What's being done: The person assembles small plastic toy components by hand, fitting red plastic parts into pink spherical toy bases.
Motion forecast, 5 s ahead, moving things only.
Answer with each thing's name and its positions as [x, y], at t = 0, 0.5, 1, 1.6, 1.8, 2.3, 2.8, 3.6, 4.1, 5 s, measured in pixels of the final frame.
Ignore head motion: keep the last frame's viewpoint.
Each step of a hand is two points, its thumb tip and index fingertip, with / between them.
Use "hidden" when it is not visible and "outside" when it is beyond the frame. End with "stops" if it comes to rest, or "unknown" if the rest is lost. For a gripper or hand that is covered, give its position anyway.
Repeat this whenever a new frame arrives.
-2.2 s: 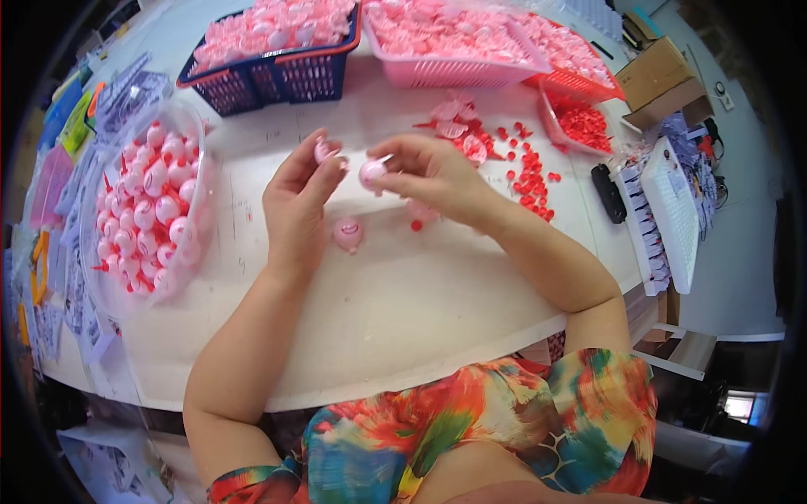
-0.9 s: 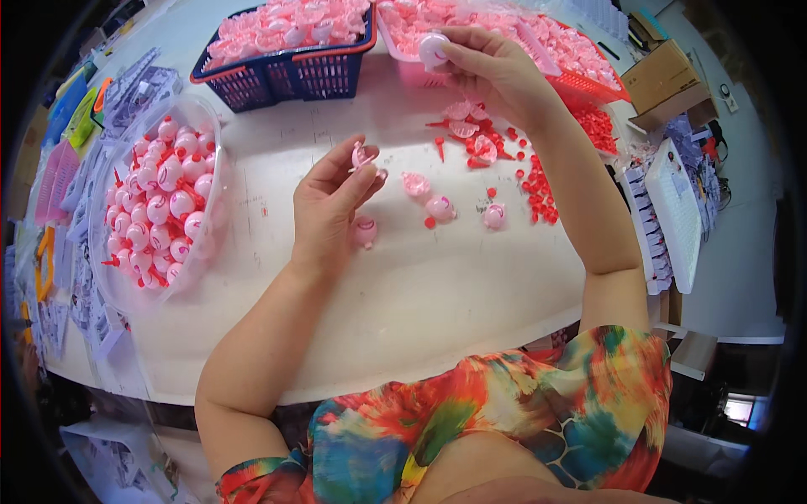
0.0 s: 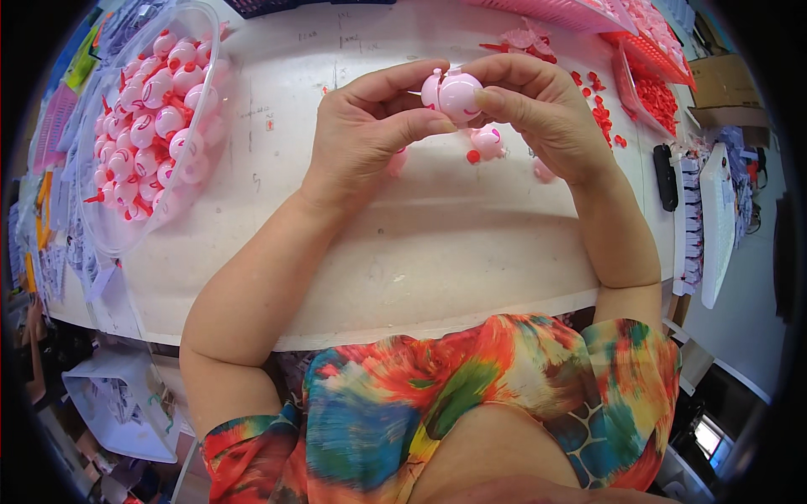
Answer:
pink toy shell (base of ball): [432, 91] [435, 95] [436, 100] [436, 99] [433, 105] [419, 95] [417, 88] [449, 123] [450, 128] [455, 119]
pink toy shell with curved mark: [462, 97] [464, 101] [457, 102] [454, 100] [447, 104] [424, 94] [421, 88] [448, 124] [449, 129] hidden
pink toy shell with printed mark: [487, 141] [487, 141] [487, 141] [487, 141] [487, 141] [487, 141] [482, 133] [483, 123] [474, 129] hidden
left hand: [446, 121]/[437, 66] [447, 117]/[442, 68] [443, 126]/[440, 77] [442, 122]/[448, 73] [445, 126]/[453, 69] [438, 115]/[441, 65] [431, 102]/[420, 63] [463, 153]/[462, 96] [462, 158]/[464, 101] [458, 117]/[456, 91]
right hand: [485, 93]/[457, 82] [477, 109]/[453, 83] [474, 110]/[464, 96] [466, 113]/[461, 99] [458, 115]/[458, 104] [478, 84]/[468, 80] [490, 150]/[493, 121] [490, 151]/[495, 103] [484, 155]/[488, 108] [485, 133]/[481, 119]

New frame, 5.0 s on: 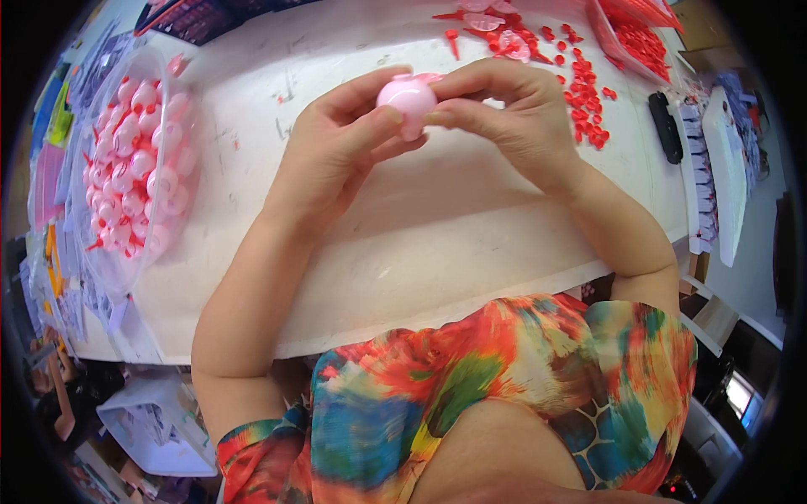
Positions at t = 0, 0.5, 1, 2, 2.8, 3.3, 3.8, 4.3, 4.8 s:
pink toy shell (base of ball): [405, 102] [403, 118] [365, 100] [359, 103] [363, 89] [391, 84] [407, 77] [383, 83] [425, 147]
small red cap: hidden hidden hidden hidden hidden hidden hidden [467, 154] [481, 132]
left hand: [397, 101]/[406, 73] [383, 115]/[393, 94] [349, 99]/[356, 74] [349, 101]/[356, 76] [361, 97]/[370, 77] [403, 89]/[404, 73] [412, 90]/[418, 74] [369, 77]/[371, 54] [431, 168]/[428, 109]
right hand: [439, 111]/[434, 96] [445, 123]/[444, 111] [590, 32]/[589, 28] [587, 76]/[587, 66] [569, 68]/[567, 56] [489, 152]/[496, 155] [490, 145]/[500, 151] [480, 154]/[478, 143] [487, 142]/[481, 121]

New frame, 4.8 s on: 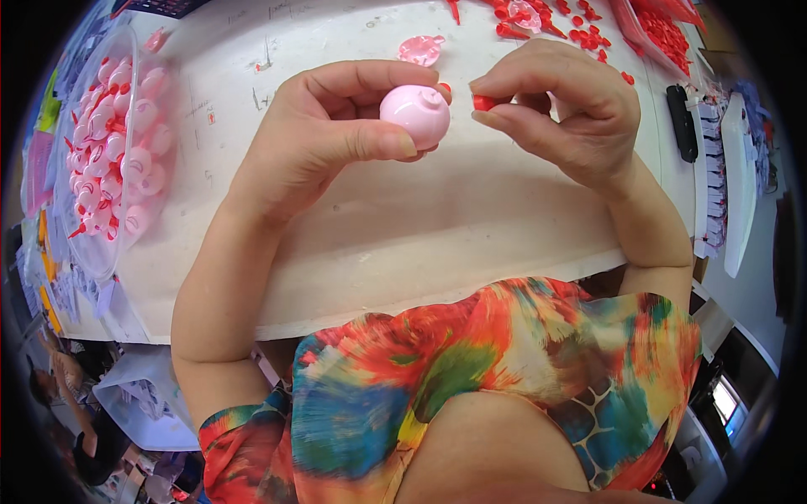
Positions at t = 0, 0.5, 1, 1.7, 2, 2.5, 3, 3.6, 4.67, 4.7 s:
pink toy shell (base of ball): [414, 116] [428, 131] [428, 131] [427, 129] [428, 131] [443, 139] [446, 129] [436, 108] [439, 146] [440, 147]
small red cap: [483, 102] [459, 119] [462, 126] [461, 126] [458, 122] [466, 124] [467, 106] [462, 91] [469, 152] [469, 152]
left hand: [418, 141]/[422, 73] [438, 164]/[438, 92] [435, 152]/[443, 99] [438, 143]/[447, 101] [435, 139]/[445, 100] [442, 131]/[456, 102] [447, 131]/[462, 93] [448, 138]/[445, 65] [446, 172]/[461, 120] [446, 173]/[461, 122]
right hand: [489, 114]/[484, 89] [475, 129]/[461, 104] [476, 137]/[457, 110] [477, 133]/[456, 104] [474, 132]/[452, 108] [478, 132]/[458, 105] [478, 124]/[457, 89] [505, 73]/[472, 50] [461, 129]/[441, 119] [461, 131]/[442, 121]

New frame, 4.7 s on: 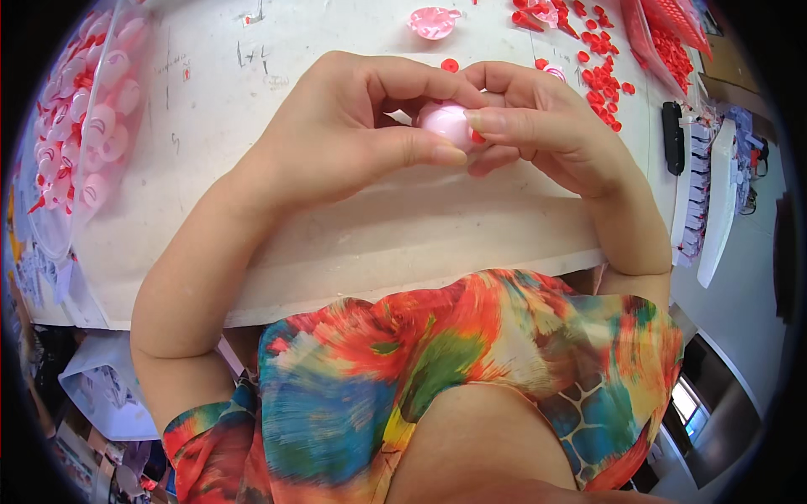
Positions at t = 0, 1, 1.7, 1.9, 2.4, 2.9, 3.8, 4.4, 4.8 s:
pink toy shell (base of ball): [446, 126] [444, 78] [441, 86] [411, 39] [398, 15] [383, 11] [395, 19] [408, 28] [414, 35]
small red cap: [478, 136] [470, 61] [467, 69] [427, 8] [355, 11] [341, 10] [351, 21] [364, 27] [372, 31]
red pointed stem: outside outside outside outside outside outside [464, 23] [465, 34] [468, 44]
left hand: [452, 155]/[471, 103] [454, 92]/[452, 39] [461, 116]/[448, 61] [415, 31]/outside [383, 6]/outside outside [399, 5]/outside [405, 9]/outside [414, 22]/[427, 4]
right hand: [480, 112]/[447, 100] [514, 69]/[491, 33] [493, 54]/[476, 52] outside outside unknown

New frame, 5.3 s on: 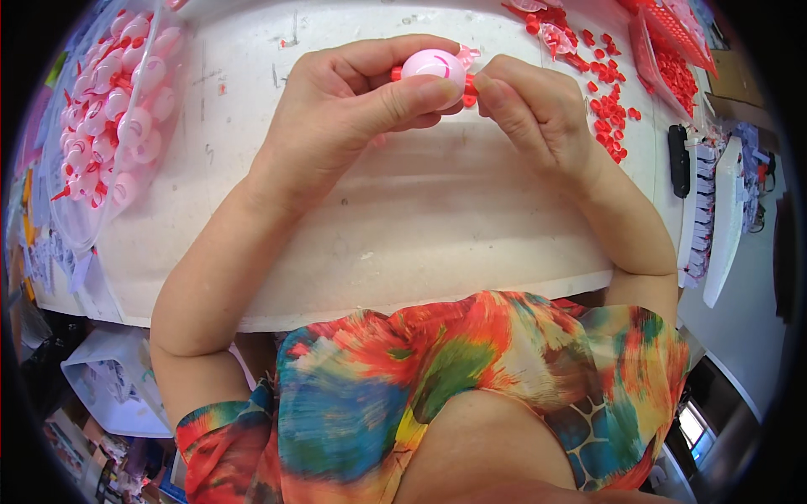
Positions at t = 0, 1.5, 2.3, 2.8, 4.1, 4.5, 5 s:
pink toy shell with white pin: hidden hidden hidden hidden [390, 71] [391, 68] [396, 49]
right hand: [483, 92]/[469, 91] [435, 143]/[435, 136] [434, 85]/[433, 77] [471, 46]/[470, 26] unknown

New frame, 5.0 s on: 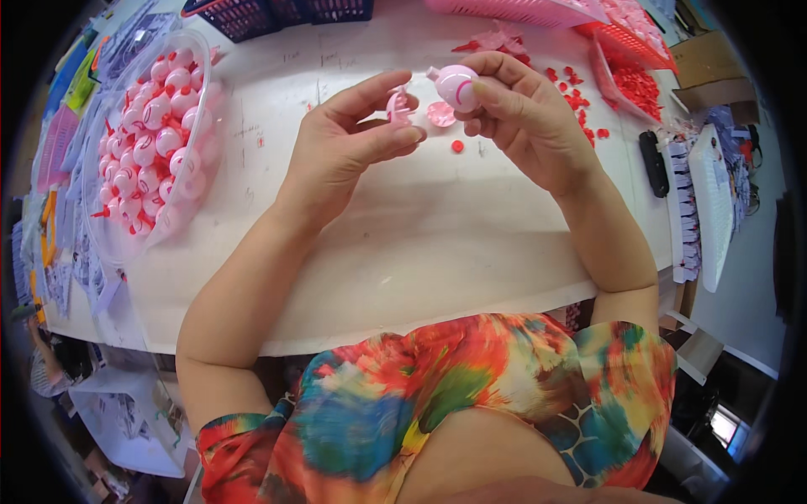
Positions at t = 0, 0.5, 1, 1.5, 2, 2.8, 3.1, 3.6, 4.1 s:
pink toy shell with white pin: [398, 108] [401, 123] [410, 128] [401, 119] [405, 122] [411, 137] [410, 134] hidden hidden
pink toy shell with curved mark: [456, 87] [442, 144] [436, 114] [432, 127] [440, 119] [434, 136] [430, 132] [427, 136] hidden
left hand: [412, 128]/[402, 80] [414, 150]/[410, 98] [424, 156]/[417, 106] [416, 145]/[405, 95] [421, 150]/[410, 99] [431, 164]/[420, 106] [425, 159]/[425, 108] [418, 151]/[424, 107] [386, 127]/[396, 94]
right hand: [484, 88]/[454, 70] [444, 159]/[428, 129] [443, 127]/[432, 94] [455, 128]/[436, 99] [449, 135]/[441, 96] [443, 149]/[437, 114] [440, 150]/[437, 118] [431, 146]/[434, 126] [390, 132]/[392, 128]

